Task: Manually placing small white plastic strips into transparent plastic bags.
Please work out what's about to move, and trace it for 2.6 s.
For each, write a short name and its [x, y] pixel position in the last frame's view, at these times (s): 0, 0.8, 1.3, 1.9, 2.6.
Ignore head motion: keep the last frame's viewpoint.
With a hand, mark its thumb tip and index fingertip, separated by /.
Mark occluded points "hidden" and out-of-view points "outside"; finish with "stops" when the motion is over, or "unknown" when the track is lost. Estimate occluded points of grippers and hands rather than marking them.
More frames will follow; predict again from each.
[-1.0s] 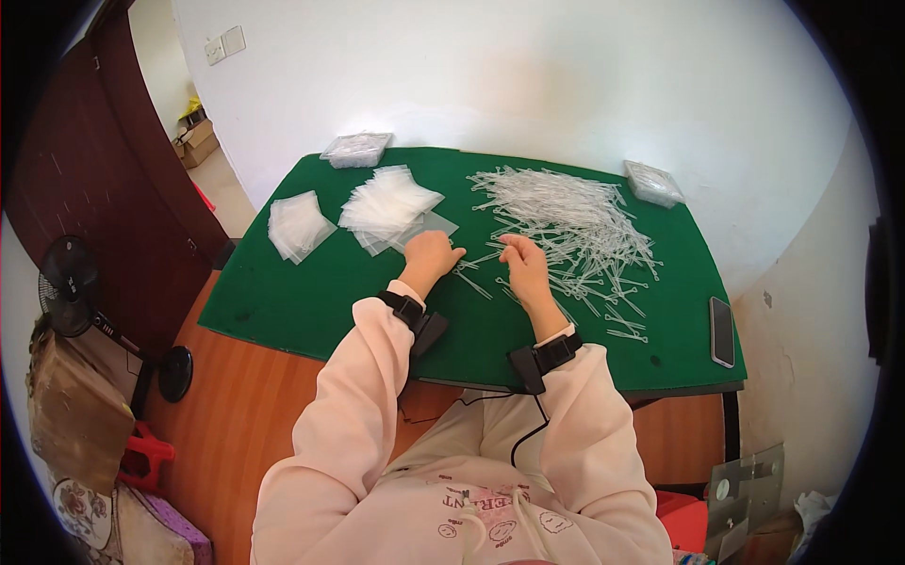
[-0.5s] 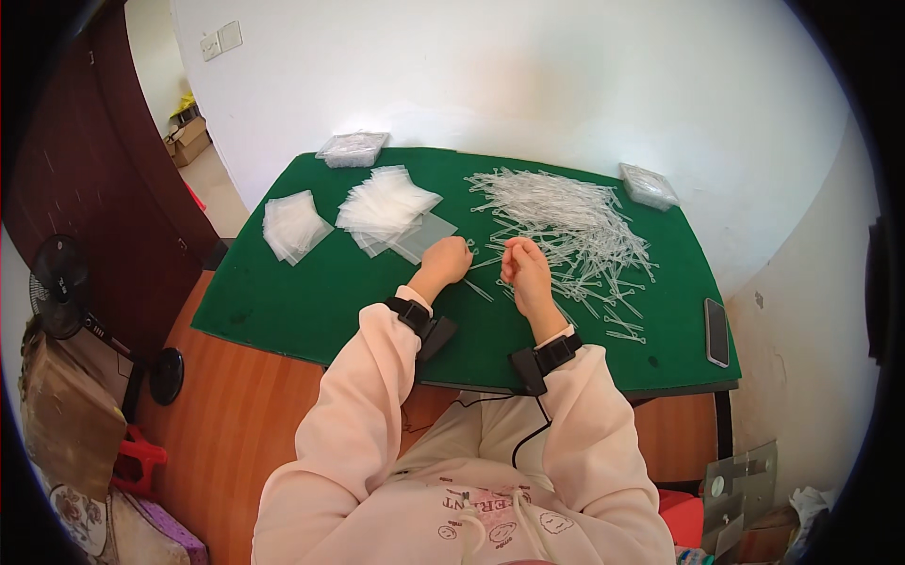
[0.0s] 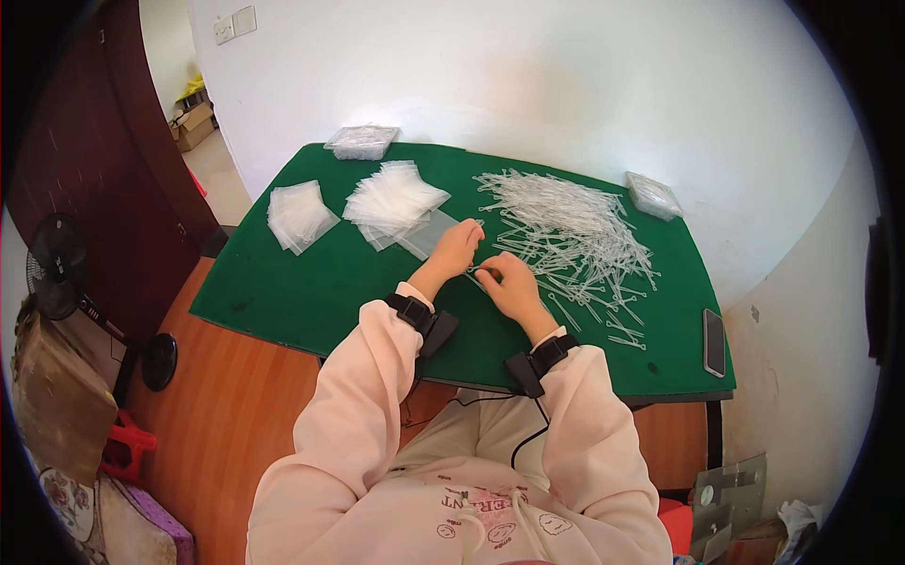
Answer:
bunch of white plastic strips: [477, 234] [485, 252] [489, 253] [478, 239] [500, 248]
white plastic strip: [481, 282] [500, 252] [494, 259] hidden hidden
left hand: [477, 232]/[479, 240] [479, 258]/[473, 257] [486, 252]/[487, 254] [483, 237]/[484, 245] [497, 249]/[494, 252]
right hand: [482, 272]/[487, 274] [508, 259]/[505, 258] [510, 254]/[503, 256] [490, 269]/[486, 263] [515, 261]/[518, 270]

